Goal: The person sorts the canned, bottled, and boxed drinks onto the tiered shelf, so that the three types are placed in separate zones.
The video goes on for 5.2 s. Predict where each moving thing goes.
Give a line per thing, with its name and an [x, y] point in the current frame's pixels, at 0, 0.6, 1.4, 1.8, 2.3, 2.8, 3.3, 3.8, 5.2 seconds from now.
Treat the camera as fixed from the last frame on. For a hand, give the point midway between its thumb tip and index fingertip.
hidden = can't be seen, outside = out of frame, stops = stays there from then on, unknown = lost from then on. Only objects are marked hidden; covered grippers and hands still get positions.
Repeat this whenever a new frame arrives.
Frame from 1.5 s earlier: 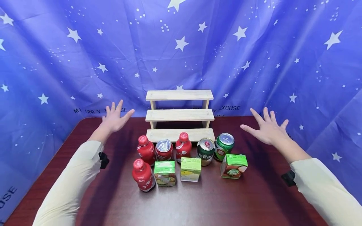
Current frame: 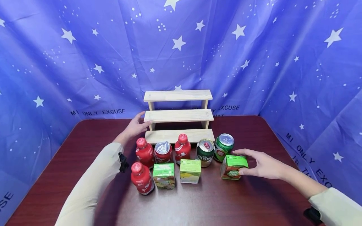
green juice box with red lychee picture: [234, 168] [234, 168] [234, 168] [235, 165] [238, 157] [234, 146] [228, 131] [221, 118] [186, 94]
right hand: [239, 164] [237, 164] [238, 164] [239, 161] [243, 151] [240, 139] [232, 124] [226, 109] [188, 83]

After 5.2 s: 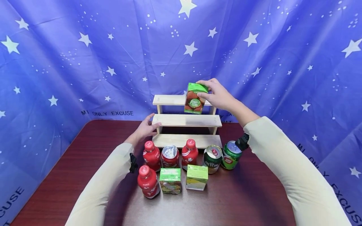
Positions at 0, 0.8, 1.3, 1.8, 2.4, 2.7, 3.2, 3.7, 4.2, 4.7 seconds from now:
green juice box with red lychee picture: [196, 99] [182, 91] [178, 89] [175, 90] [174, 91] stops
right hand: [199, 88] [185, 81] [180, 79] [178, 80] [176, 79] [181, 80] [179, 80] [179, 80] [179, 81] [184, 80]

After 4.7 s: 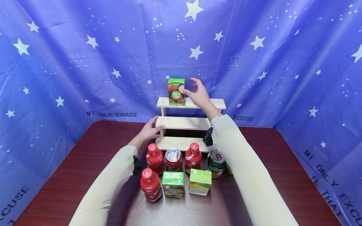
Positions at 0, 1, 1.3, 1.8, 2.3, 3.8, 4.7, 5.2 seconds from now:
pale yellow-green juice box: [200, 182] [200, 182] [200, 182] [200, 182] [200, 182] [200, 182] [205, 182] [209, 174]
right hand: [189, 83] [199, 102] [202, 114] [207, 137] [211, 157] [204, 180] [210, 178] [217, 170]

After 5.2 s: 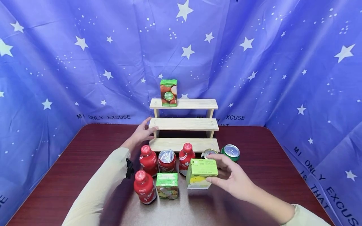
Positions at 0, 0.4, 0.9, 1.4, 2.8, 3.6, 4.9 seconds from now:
pale yellow-green juice box: [202, 174] [204, 161] [208, 143] [209, 132] [205, 106] [199, 94] [191, 94]
right hand: [209, 169] [214, 155] [218, 137] [219, 125] [213, 96] [208, 84] [198, 84]

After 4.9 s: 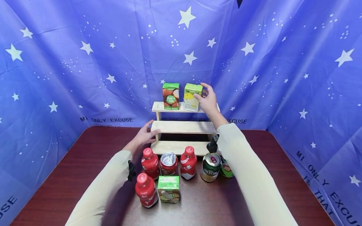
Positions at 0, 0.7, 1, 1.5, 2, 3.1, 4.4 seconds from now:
right hand: [200, 88] [195, 86] [195, 86] [200, 89] [205, 98] [195, 152] [176, 186]

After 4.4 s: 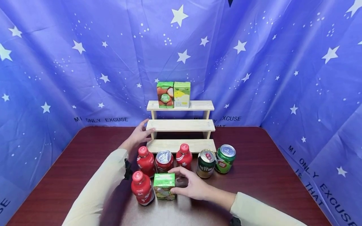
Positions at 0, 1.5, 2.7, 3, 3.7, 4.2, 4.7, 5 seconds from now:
green juice box with pineapple picture: [165, 186] [168, 184] [188, 157] [197, 143] [209, 122] [210, 117] [212, 113] [212, 111]
right hand: [171, 183] [174, 180] [197, 147] [207, 134] [219, 112] [219, 107] [221, 103] [221, 101]

